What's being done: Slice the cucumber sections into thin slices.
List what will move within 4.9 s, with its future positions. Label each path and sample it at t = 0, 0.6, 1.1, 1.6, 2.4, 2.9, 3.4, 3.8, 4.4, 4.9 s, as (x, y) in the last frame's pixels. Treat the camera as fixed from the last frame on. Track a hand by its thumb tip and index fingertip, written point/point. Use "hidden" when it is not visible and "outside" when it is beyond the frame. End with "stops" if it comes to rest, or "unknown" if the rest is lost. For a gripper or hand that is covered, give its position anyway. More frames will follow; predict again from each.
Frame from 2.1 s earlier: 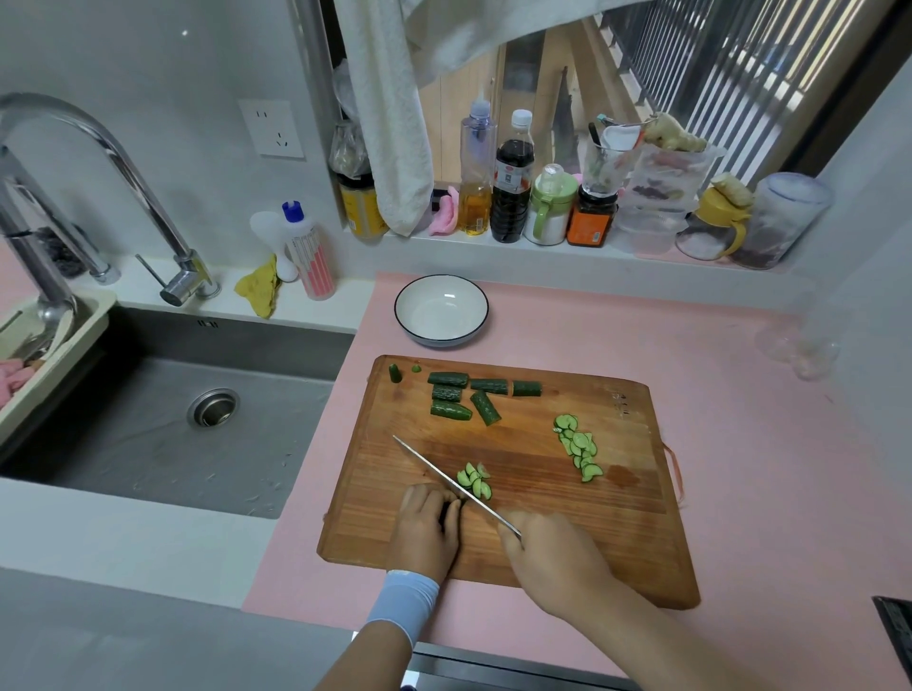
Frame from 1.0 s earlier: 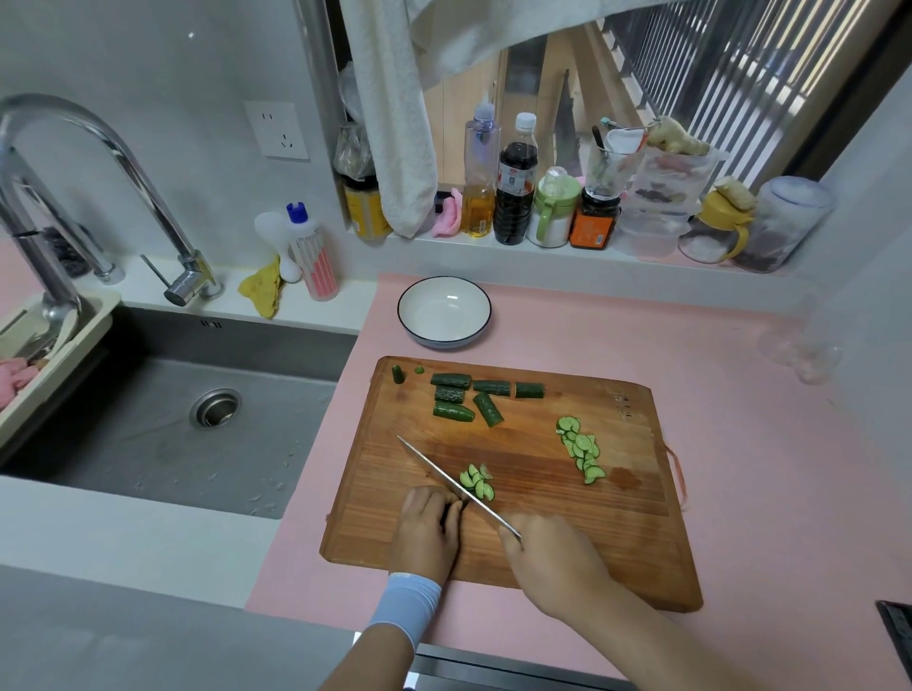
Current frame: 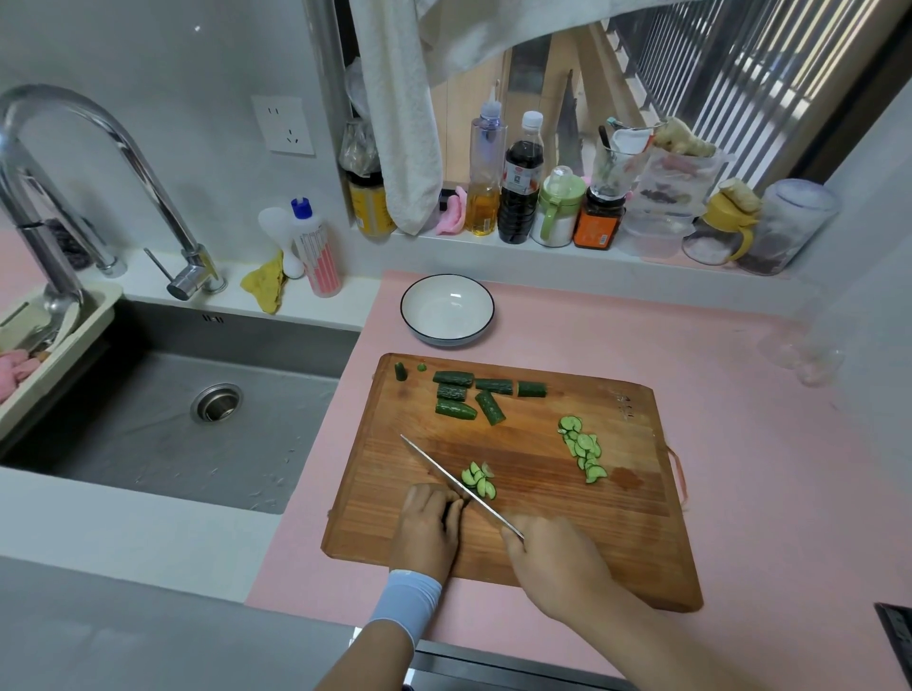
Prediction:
steel cleaver: (469, 493) (460, 483) (468, 488) (460, 483) (468, 488) (459, 482) (491, 451) (520, 473) (533, 484) (528, 481)
left hand: (456, 505)/(455, 508) (457, 505)/(455, 507) (456, 506)/(455, 507) (456, 506)/(455, 504) (457, 504)/(456, 506) (456, 505)/(456, 505) (472, 491)/(466, 490) (423, 420)/(431, 417) (507, 443)/(513, 454) (470, 458)/(513, 451)
right hand: (509, 526)/(522, 559) (497, 515)/(500, 538) (503, 521)/(517, 552) (498, 515)/(505, 543) (504, 522)/(517, 551) (494, 516)/(502, 544) (522, 482)/(518, 506) (567, 492)/(552, 470) (597, 548)/(576, 516) (559, 488)/(544, 474)

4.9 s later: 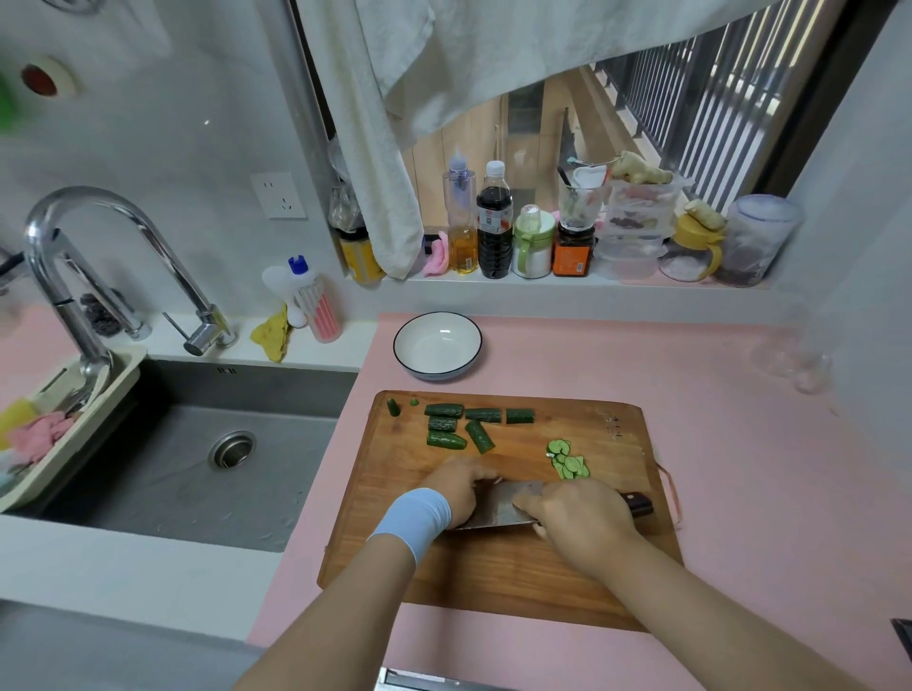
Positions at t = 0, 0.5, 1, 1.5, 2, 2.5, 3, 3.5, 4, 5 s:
steel cleaver: (507, 504) (497, 477) (491, 479) (456, 545) (462, 529) (546, 462) (558, 445) (543, 445) (558, 435) (553, 450)
bunch of thin cucumber slices: (468, 505) (468, 505) (468, 505) (468, 505) (468, 505) (504, 493) (538, 496) (538, 496) (538, 496) (545, 490)
small cucumber end piece: hidden hidden (461, 489) (461, 489) (461, 489) (461, 489) (461, 489) (483, 493) (491, 487) hidden
left hand: (455, 486)/(499, 477) (393, 482)/(411, 467) (422, 489)/(441, 470) (387, 491)/(396, 476) (392, 480)/(396, 464) (519, 488)/(480, 452) (492, 498)/(471, 470) (485, 490)/(480, 486) (491, 492)/(491, 491) (475, 456)/(490, 451)
right hand: (537, 510)/(524, 497) (541, 500)/(525, 511) (526, 513)/(506, 515) (461, 584)/(459, 541) (486, 570)/(483, 537) (576, 502)/(570, 489) (588, 486)/(578, 474) (574, 484)/(565, 473) (588, 476)/(576, 468) (585, 481)/(567, 484)

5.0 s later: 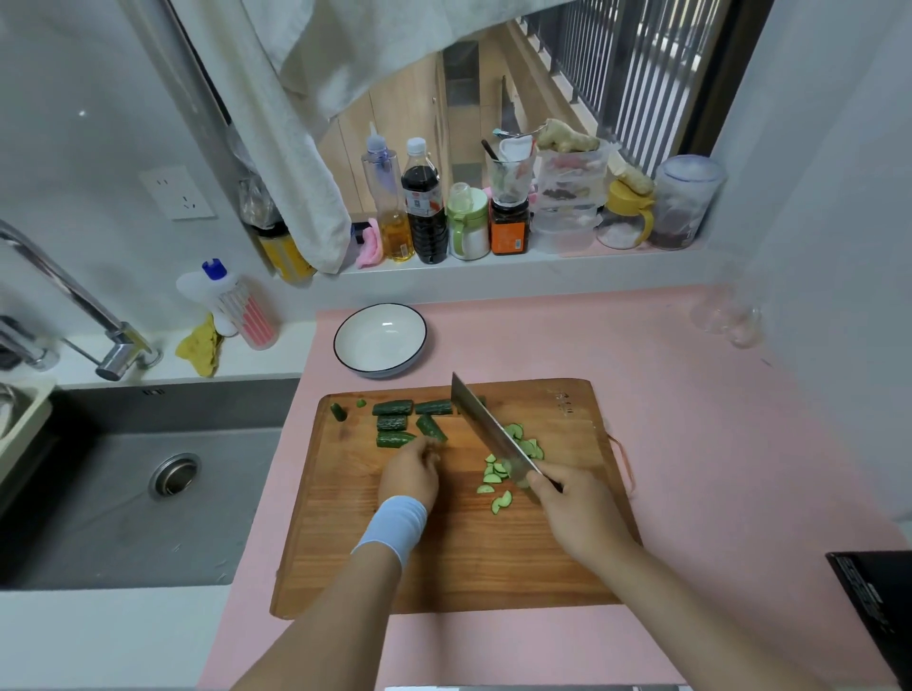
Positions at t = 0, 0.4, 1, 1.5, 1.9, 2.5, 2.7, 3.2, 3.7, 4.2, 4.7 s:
steel cleaver: (500, 440) (477, 442) (472, 481) (507, 473) (458, 503) (472, 468) (455, 484) (447, 489) (428, 508) stops
dark green cucumber section: (432, 429) (435, 438) (418, 489) (428, 504) (426, 510) stops
bunch of thin cucumber slices: (497, 480) (494, 490) (507, 467) (540, 471) (527, 470) stops
left hand: (425, 453)/(441, 446) (415, 444)/(441, 417) (420, 503)/(408, 497) (432, 517)/(417, 512) (429, 516)/(427, 507) (427, 508)/(429, 505) (407, 480)/(407, 485) (423, 510)/(419, 509) (425, 517)/(428, 497) stops
right hand: (534, 468)/(516, 473) (505, 469)/(494, 465) (504, 499)/(494, 532) (539, 488)/(523, 509) (484, 522)/(470, 497) (504, 507)/(487, 497) (488, 516)/(478, 490) (483, 514)/(473, 486) (470, 544)/(457, 517) (476, 533)/(462, 509) (467, 532)/(455, 503)

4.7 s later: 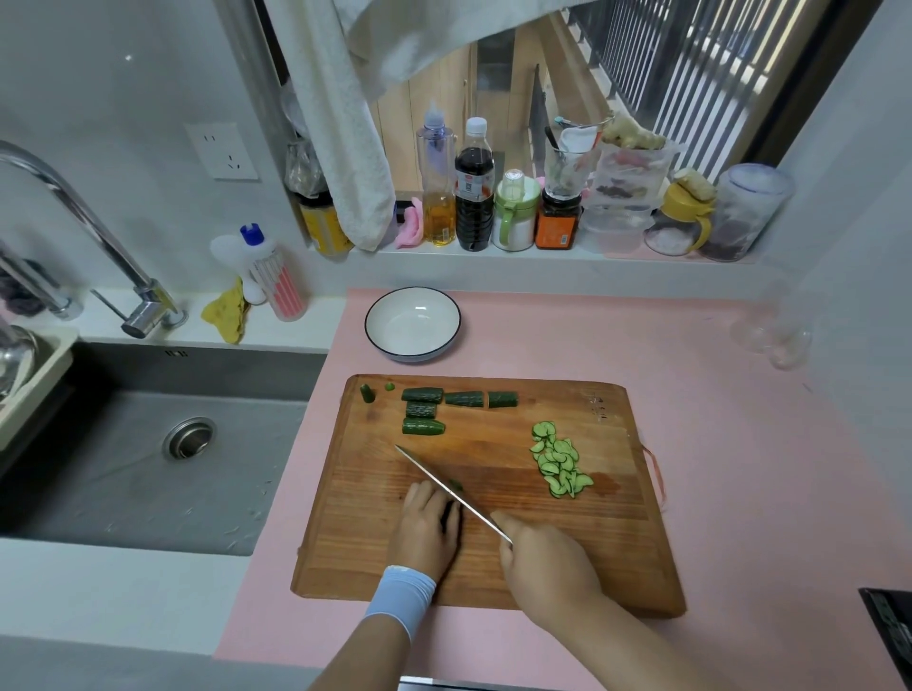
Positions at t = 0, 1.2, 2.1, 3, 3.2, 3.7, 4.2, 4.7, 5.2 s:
steel cleaver: (459, 499) (461, 508) (459, 509) (455, 511) (457, 510) (455, 506) (465, 522) (451, 512) (464, 520)
right hand: (502, 531)/(489, 500) (505, 540)/(490, 504) (506, 539)/(487, 510) (502, 539)/(483, 511) (502, 539)/(483, 516) (499, 537)/(481, 516) (515, 551)/(494, 530) (498, 540)/(478, 525) (515, 553)/(498, 549)

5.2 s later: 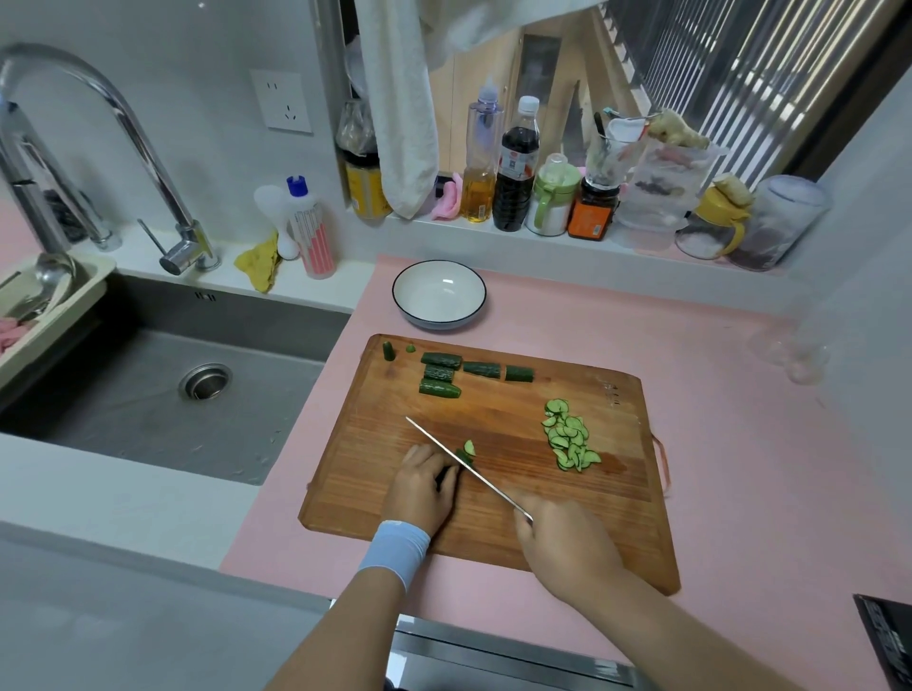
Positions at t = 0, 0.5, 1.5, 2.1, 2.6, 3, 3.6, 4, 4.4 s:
right hand: (522, 507)/(505, 503) (513, 496)/(510, 514) (510, 496)/(497, 504) (517, 507)/(514, 522) (511, 500)/(500, 508) (520, 510)/(512, 522) (505, 503)/(491, 510) (520, 515)/(504, 512) (508, 503)/(506, 523)

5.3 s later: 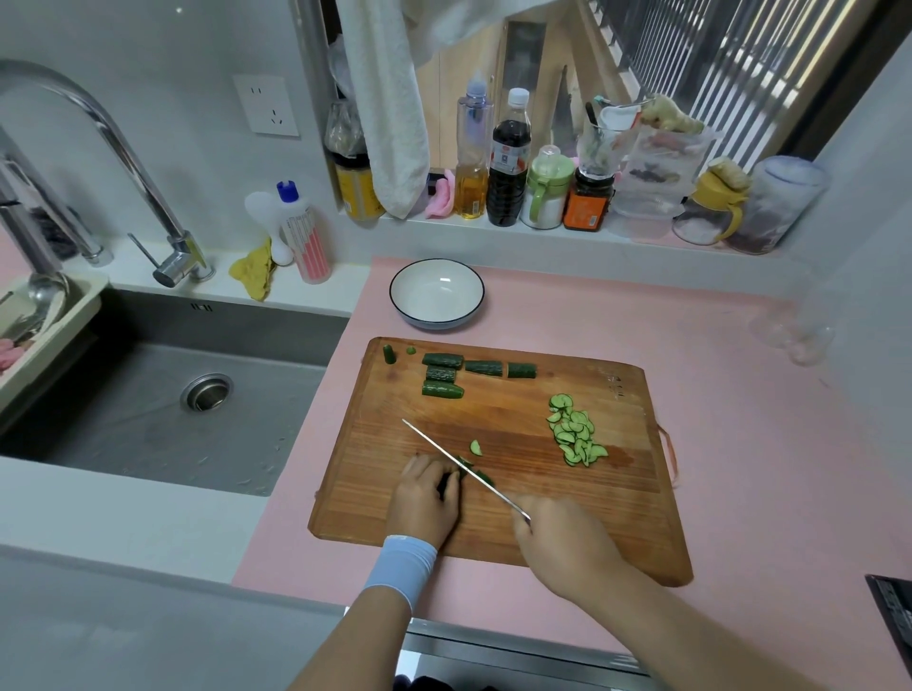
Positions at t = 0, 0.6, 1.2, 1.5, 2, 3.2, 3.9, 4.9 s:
right hand: (519, 511)/(511, 522) (507, 501)/(488, 493) (509, 504)/(504, 524) (504, 501)/(490, 508) (508, 506)/(490, 499) (509, 507)/(506, 527) (508, 507)/(491, 507) (504, 507)/(486, 503)

